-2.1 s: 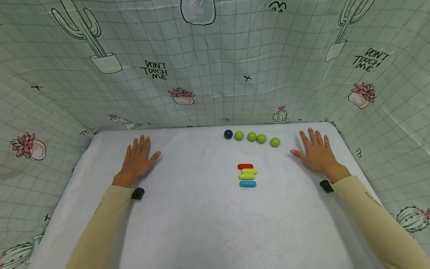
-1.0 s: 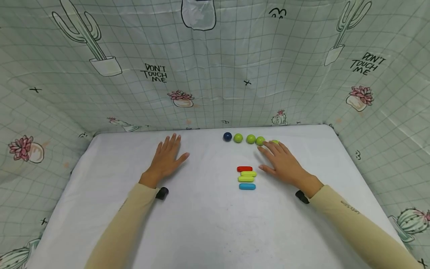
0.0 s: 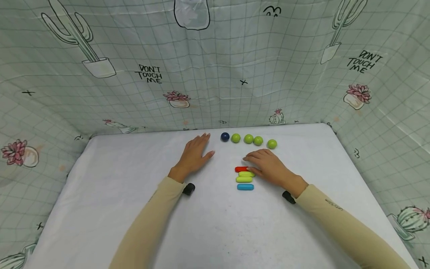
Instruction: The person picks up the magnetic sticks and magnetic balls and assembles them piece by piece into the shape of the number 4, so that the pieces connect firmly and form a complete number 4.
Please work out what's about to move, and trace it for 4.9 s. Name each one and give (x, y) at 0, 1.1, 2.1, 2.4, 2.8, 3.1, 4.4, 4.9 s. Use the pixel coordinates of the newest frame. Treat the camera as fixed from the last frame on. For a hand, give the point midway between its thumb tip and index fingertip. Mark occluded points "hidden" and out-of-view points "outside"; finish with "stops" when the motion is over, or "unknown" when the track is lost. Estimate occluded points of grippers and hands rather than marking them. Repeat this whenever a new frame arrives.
dark blue magnetic ball: (225, 137) (225, 137) (225, 146) (221, 149) (216, 161) (215, 163) (207, 166) (203, 166)
red magnetic stick: (242, 169) (241, 169) (243, 165) (243, 161) (235, 162) (231, 163) (220, 165) (216, 165)
left hand: (213, 142) (230, 140) (229, 145) (225, 150) (221, 160) (219, 163) (211, 167) (207, 167)
right hand: (247, 164) (245, 168) (247, 164) (248, 161) (241, 161) (235, 162) (246, 155) (267, 147)

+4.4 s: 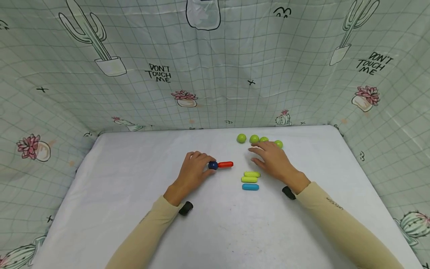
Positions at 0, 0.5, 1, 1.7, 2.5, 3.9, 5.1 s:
dark blue magnetic ball: (213, 165) (209, 165) (206, 166) (204, 166) (203, 166) (200, 167) (194, 163)
red magnetic stick: (226, 164) (222, 164) (219, 164) (217, 164) (216, 164) (213, 168) (201, 174)
green magnetic ball: (279, 144) (279, 144) (277, 146) (276, 148) (246, 159) (225, 170) (208, 183)
left hand: (217, 166) (213, 166) (210, 167) (208, 167) (208, 167) (205, 167) (204, 170)
right hand: (251, 155) (273, 148) (277, 147) (278, 148) (247, 160) (226, 170) (213, 183)

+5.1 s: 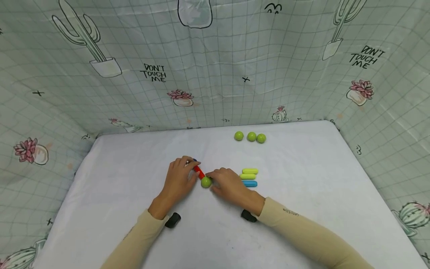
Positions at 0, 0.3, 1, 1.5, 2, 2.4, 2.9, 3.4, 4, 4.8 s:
yellow-green magnetic stick: (250, 171) (250, 171) (250, 171) (248, 170) (232, 173) (218, 179) (213, 181) stops
left hand: (202, 168) (206, 180) stops
right hand: (211, 181) (216, 179) (250, 167) (251, 170) (235, 172) (221, 178) (216, 180) (222, 173) (253, 150) (262, 142)

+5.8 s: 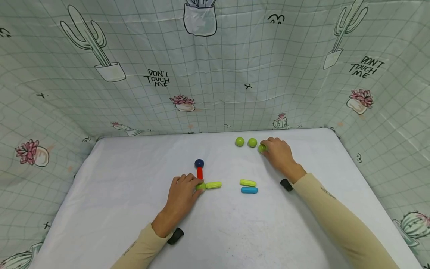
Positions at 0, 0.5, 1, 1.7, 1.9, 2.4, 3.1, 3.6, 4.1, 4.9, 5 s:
green magnetic ball: (262, 149) (254, 157) (235, 173) (226, 182) stops
yellow-green magnetic stick: (248, 182) (248, 182) (248, 182) (248, 182) (248, 182) (248, 182) (248, 182) (248, 182) (247, 181) (241, 176) (240, 175)
right hand: (263, 148) (254, 158) (236, 174) (227, 182) (227, 183) (227, 184) (232, 182) (244, 180) (247, 180) (242, 175) (240, 173)

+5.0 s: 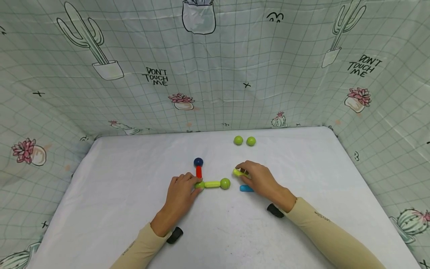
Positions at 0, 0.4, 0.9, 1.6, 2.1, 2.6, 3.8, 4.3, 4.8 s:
yellow-green magnetic stick: (239, 173) (234, 170) (230, 168) (226, 170) stops
left hand: (204, 184) (204, 185) (204, 184) (204, 184) (204, 184) (204, 184) (221, 183) (228, 184) (228, 184)
right hand: (239, 172) (234, 169) (230, 166) (226, 166) (226, 167) (226, 167) (234, 162) (253, 147) (255, 140)

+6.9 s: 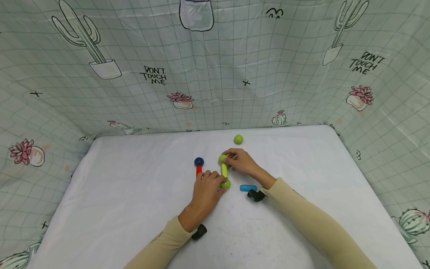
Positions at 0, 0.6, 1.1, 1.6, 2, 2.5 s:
light blue magnetic stick: (248, 188) (248, 188) (248, 187) (242, 190) (236, 195) (230, 198)
right hand: (225, 157) (232, 166) (244, 185) (242, 188) (236, 193) (231, 193)

